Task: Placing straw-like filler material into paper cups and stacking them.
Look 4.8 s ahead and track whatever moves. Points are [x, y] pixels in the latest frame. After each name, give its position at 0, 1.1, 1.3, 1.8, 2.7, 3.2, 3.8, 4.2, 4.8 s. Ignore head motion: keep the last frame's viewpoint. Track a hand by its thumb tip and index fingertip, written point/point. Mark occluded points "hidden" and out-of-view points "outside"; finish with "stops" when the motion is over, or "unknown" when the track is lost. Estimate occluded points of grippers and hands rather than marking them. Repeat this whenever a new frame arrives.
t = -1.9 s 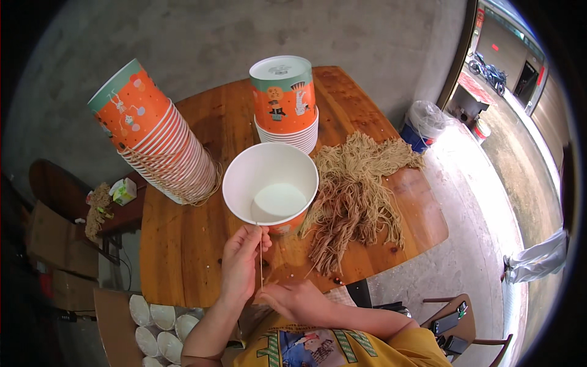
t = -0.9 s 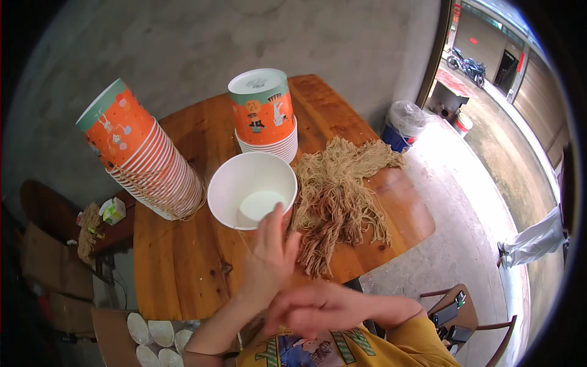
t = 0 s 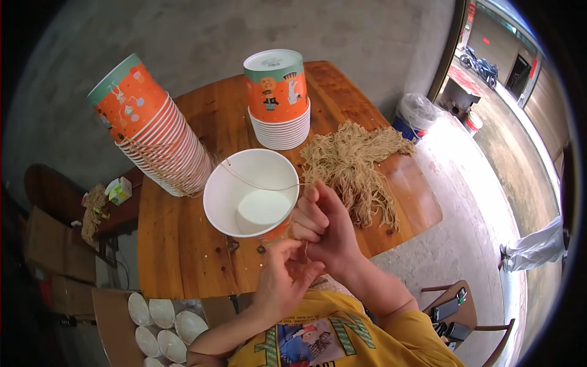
strand of tan twine: [293, 186] [291, 197] [286, 193] [282, 161] [282, 157] [282, 161] [273, 171] [282, 177] [286, 183]
left hand: [312, 263]/[294, 245] [276, 257]/[275, 246] [265, 233]/[262, 217] [255, 219]/[258, 210] [267, 219]/[269, 204] [273, 222]/[281, 202] [276, 213]/[274, 212] [279, 199]/[278, 197] [284, 198]/[285, 196]
right hand: [324, 182]/[320, 196] [303, 255]/[302, 252] [306, 230]/[305, 231] [291, 229]/[293, 227] [293, 220]/[296, 217] [293, 219]/[296, 214] [288, 223]/[292, 216] [292, 224]/[296, 218] [294, 223]/[297, 218]

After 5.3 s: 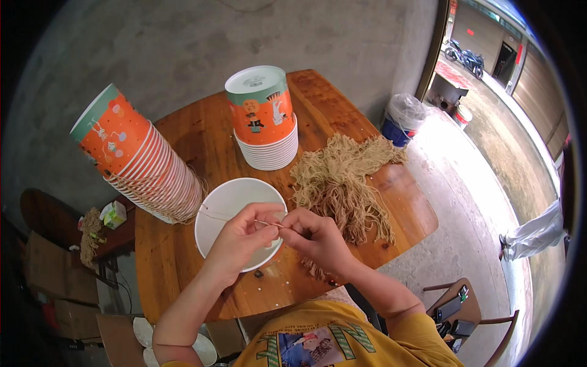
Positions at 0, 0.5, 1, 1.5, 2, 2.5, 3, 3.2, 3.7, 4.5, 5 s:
orange and green paper bucket: [240, 223] [241, 224] [242, 223] [243, 221] [246, 221] [248, 223] stops
strand of tan twine: [270, 223] [271, 208] [273, 208] [269, 207] [254, 212] [240, 216] [240, 215] [246, 216] [244, 220] [288, 223] [293, 223]
left hand: [276, 231]/[278, 217] [276, 234]/[279, 219] [284, 228]/[284, 228] [286, 227]/[289, 231] [287, 227]/[287, 230] [288, 225]/[292, 229] [284, 231]/[287, 221] [288, 232]/[290, 220] [290, 240]/[291, 233] [286, 236]/[282, 232] [288, 233]/[283, 218]
right hand: [282, 234]/[285, 232] [281, 223]/[281, 225] [287, 220]/[283, 218] [303, 216]/[301, 209] [304, 234]/[299, 228] [294, 246]/[290, 239] [304, 238]/[299, 228] [300, 235]/[299, 227] [298, 238]/[304, 232] [298, 244]/[302, 238] [297, 233]/[301, 231]

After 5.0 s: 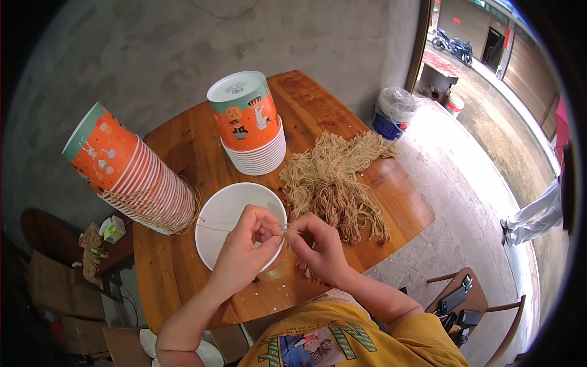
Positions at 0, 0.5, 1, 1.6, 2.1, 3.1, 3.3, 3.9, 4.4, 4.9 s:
strand of tan twine: [283, 227] [284, 228] [284, 226] [285, 227] [285, 228] [236, 220] [228, 217] [265, 236] [262, 243] [262, 245]
left hand: [279, 237]/[272, 223] [280, 236]/[275, 213] [281, 238]/[279, 216] [272, 235]/[275, 233] [271, 234]/[274, 232] [272, 236]/[273, 233] [272, 236]/[272, 232] [234, 264]/[236, 256] [256, 269]/[268, 264] [249, 258]/[255, 261]
right hand: [288, 237]/[291, 234] [289, 234]/[293, 224] [291, 236]/[290, 231] [294, 244]/[296, 241] [289, 252]/[291, 247] [286, 251]/[287, 244] [284, 254]/[284, 249] [284, 280]/[290, 268] [276, 292]/[274, 283] [280, 303]/[271, 301]

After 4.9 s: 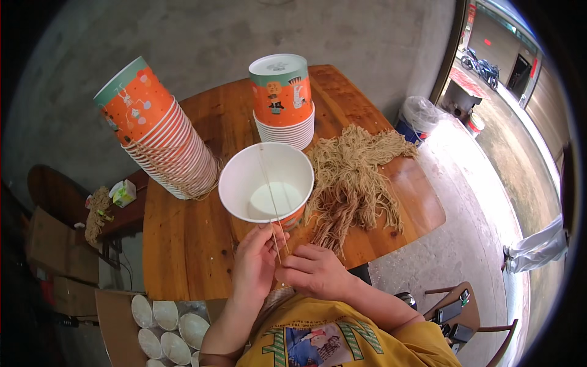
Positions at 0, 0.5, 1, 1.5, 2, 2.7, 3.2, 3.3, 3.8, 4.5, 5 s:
orange and green paper bucket: [267, 185] [278, 180] [276, 181] [163, 185] [95, 72] [119, 95] [130, 97] stops
strand of tan twine: [279, 220] [290, 216] [310, 166] [148, 132] [152, 81] [155, 144] [155, 144] [155, 144] hidden hidden hidden
left hand: [269, 226]/[275, 230] [261, 221]/[266, 225] [248, 220]/[227, 184] [143, 283]/[97, 197] [98, 78]/[53, 67] unknown
right hand: [292, 277]/[284, 272] [300, 270]/[288, 262] [318, 190]/[318, 180] [231, 122]/[253, 133] [153, 51]/[148, 46] [155, 100]/[151, 92] [162, 115]/[157, 108] [166, 125]/[162, 115] [354, 146]/[353, 141] [285, 95]/[295, 58] [279, 90]/[281, 72]

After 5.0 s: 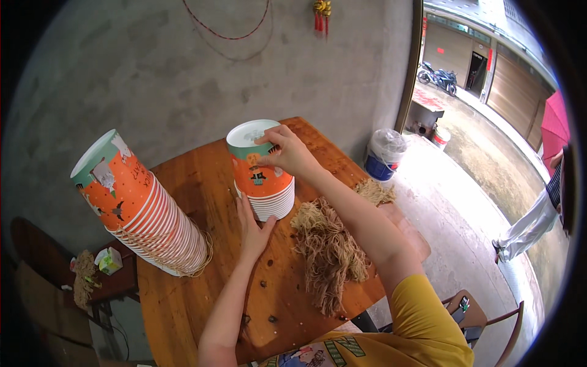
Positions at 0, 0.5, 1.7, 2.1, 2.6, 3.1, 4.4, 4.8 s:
orange and green paper bucket: [259, 159] [256, 142] [244, 261] [251, 270] stops
strand of tan twine: hidden hidden hidden [325, 210] [325, 209] [316, 244] [279, 317] [276, 301]
left hand: [274, 216]/[241, 192] [274, 218]/[242, 194] [259, 279]/[260, 263] [195, 283]/[183, 264] [163, 301]/[160, 283] [306, 270]/[316, 265] [272, 316]/[274, 321] [257, 302]/[257, 294]
right hand: [260, 163]/[259, 144] [261, 144]/[261, 123] [322, 211]/[329, 208] [328, 205]/[330, 207] [324, 191]/[324, 194] [332, 228]/[333, 225] [284, 323]/[285, 318] [280, 305]/[285, 302]

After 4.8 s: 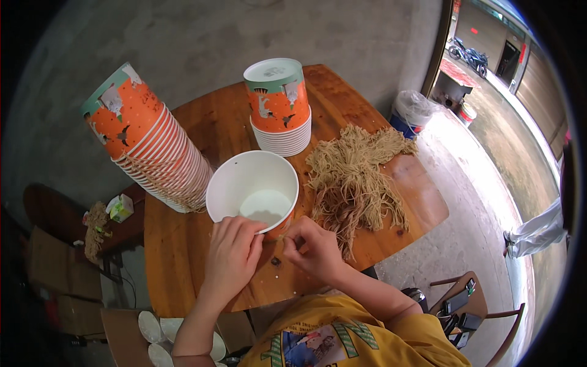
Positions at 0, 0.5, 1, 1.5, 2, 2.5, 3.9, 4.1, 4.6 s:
strand of tan twine: [281, 239] [285, 226] [284, 225] [283, 222] [288, 201] [284, 201] [303, 206] stops
left hand: [259, 238]/[260, 227] [273, 233]/[277, 215] [273, 229]/[279, 211] [278, 216]/[277, 219] [280, 204]/[281, 197] [291, 217]/[290, 195] [293, 205]/[301, 206] stops
right hand: [284, 245]/[290, 240] [287, 231]/[296, 226] [284, 228]/[295, 223] [285, 229]/[293, 224] [289, 211]/[293, 204] [291, 202]/[290, 210] [308, 218]/[312, 212] stops

